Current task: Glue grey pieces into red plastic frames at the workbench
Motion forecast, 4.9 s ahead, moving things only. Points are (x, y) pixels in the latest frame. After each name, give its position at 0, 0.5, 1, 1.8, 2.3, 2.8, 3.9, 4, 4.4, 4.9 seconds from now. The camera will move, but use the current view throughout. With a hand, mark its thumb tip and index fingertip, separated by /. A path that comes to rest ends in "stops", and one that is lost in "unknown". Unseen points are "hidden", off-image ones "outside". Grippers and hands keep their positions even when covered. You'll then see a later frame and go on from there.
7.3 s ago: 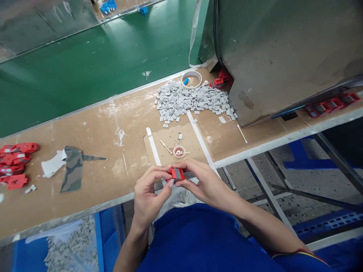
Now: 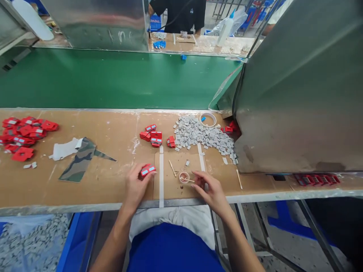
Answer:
red plastic frame: (147, 172) (165, 185) (168, 189) (168, 189) (168, 188) (169, 191) (171, 200) stops
cotton swab for glue: (188, 180) (188, 174) (190, 180) (177, 184) (187, 180) stops
small grey plastic piece: hidden hidden hidden hidden hidden (206, 145) (176, 196) stops
left hand: (155, 169)/(152, 167) (171, 188)/(169, 181) (172, 190)/(172, 184) (172, 190)/(173, 184) (170, 189)/(171, 183) (171, 193)/(173, 180) (174, 203)/(176, 190) stops
right hand: (192, 183)/(190, 176) (192, 174)/(191, 175) (196, 178)/(197, 183) (181, 185)/(182, 189) (190, 179)/(189, 174) (206, 147)/(203, 147) (175, 193)/(177, 200) (175, 194)/(177, 201) (176, 195)/(178, 204) (179, 198)/(176, 205)

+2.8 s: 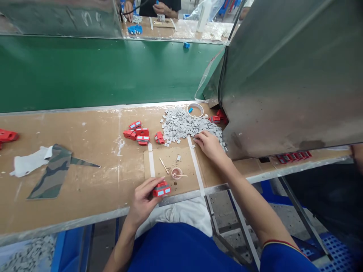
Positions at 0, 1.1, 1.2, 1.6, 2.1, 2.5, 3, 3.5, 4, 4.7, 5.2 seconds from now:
red plastic frame: (162, 190) (165, 200) (165, 201) (166, 200) (166, 200) (168, 200) (167, 201) (170, 204) (173, 214) (175, 197) (176, 199)
small grey plastic piece: (196, 138) (169, 195) (169, 195) (169, 195) (169, 195) (170, 197) (170, 199) (172, 204) (174, 216) (179, 197) (179, 199)
left hand: (164, 192)/(165, 178) (168, 203)/(169, 188) (169, 203)/(170, 189) (170, 202)/(172, 190) (169, 201)/(172, 189) (170, 202)/(172, 190) (170, 201)/(173, 195) (171, 204)/(174, 197) (167, 210)/(175, 209) (170, 208)/(173, 198) (170, 203)/(173, 202)
right hand: (196, 139)/(193, 139) (168, 193)/(171, 199) (168, 193)/(171, 200) (170, 193)/(173, 203) (173, 197)/(171, 204) (176, 197)/(172, 198) (175, 199)/(177, 209) (175, 200)/(174, 202) (175, 212)/(182, 217) (172, 206)/(172, 190) (172, 206)/(174, 196)

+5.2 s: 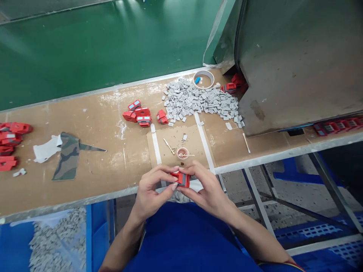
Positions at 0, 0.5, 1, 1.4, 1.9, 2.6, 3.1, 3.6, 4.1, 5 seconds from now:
red plastic frame: (181, 179) (180, 180) (182, 185) (184, 190) (286, 171) hidden hidden hidden hidden hidden
red plastic frame: hidden hidden hidden hidden hidden (129, 116) (131, 146) (158, 162) (169, 170) (170, 172)
cotton swab for glue: (187, 155) (187, 155) (187, 155) (187, 155) (187, 155) (187, 155) (187, 155) (187, 156) (186, 150) (178, 167)
small grey plastic piece: (184, 179) (185, 181) (180, 186) (183, 191) hidden hidden hidden hidden hidden hidden
left hand: (175, 183)/(177, 183) (177, 186)/(178, 178) (186, 194)/(185, 176) (188, 197)/(189, 185) (179, 182)/(187, 169) (134, 125)/(129, 109) (132, 147)/(130, 141) (160, 167)/(155, 157) (172, 174)/(169, 166) (171, 173)/(173, 166)
right hand: (176, 186)/(178, 177) (177, 189)/(181, 176) (187, 186)/(185, 184) (189, 190)/(194, 196) (295, 176)/(288, 180) (316, 133)/(314, 141) (251, 153)/(247, 153) (191, 158)/(187, 155) (190, 150)/(189, 155) (184, 166)/(186, 170)

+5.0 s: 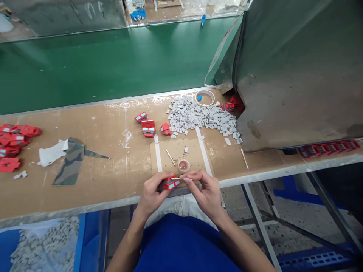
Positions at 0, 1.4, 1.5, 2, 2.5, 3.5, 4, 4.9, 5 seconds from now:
red plastic frame: (171, 183) (168, 182) (169, 182) (170, 188) (171, 191) (173, 192) (175, 198) (183, 190) (185, 189)
cotton swab for glue: (180, 179) (188, 167) stops
small grey plastic piece: hidden (211, 127) (210, 126) (191, 180) (175, 187) (176, 189) (177, 196) (186, 189) (188, 188)
left hand: (172, 184)/(174, 178) (171, 185)/(170, 178) (171, 185)/(171, 178) (168, 188)/(174, 175) (173, 190)/(176, 180) (174, 192)/(179, 184) (175, 196)/(181, 193) (177, 194)/(181, 193) (179, 193)/(183, 193)
right hand: (185, 178)/(187, 183) (213, 130)/(211, 129) (210, 128)/(207, 128) (191, 177)/(190, 179) (175, 184)/(177, 191) (179, 188)/(176, 192) (176, 194)/(184, 200) (181, 199)/(182, 185) (183, 197)/(183, 183)

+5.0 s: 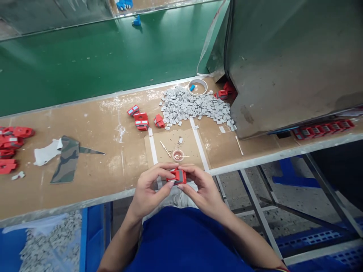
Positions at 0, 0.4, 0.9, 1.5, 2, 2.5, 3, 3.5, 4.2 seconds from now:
red plastic frame: (178, 177) (182, 179) (178, 176) (176, 181) (304, 157) hidden hidden hidden hidden
red plastic frame: (142, 125) (142, 125) (142, 125) (142, 125) (142, 125) (143, 129) (141, 143) (155, 172) (148, 160)
left hand: (173, 181)/(176, 181) (177, 184)/(177, 185) (177, 186)/(175, 165) (175, 187)/(184, 171) (148, 127)/(148, 107) (144, 131)/(141, 125) (143, 146)/(139, 135) (157, 174)/(155, 162) (155, 162)/(153, 153)
right hand: (176, 185)/(177, 171) (181, 187)/(179, 173) (182, 184)/(178, 169) (182, 183)/(184, 191) (303, 161)/(299, 165) (301, 134)/(301, 139) (248, 151)/(245, 149) (186, 154)/(181, 157) (190, 149)/(192, 155)

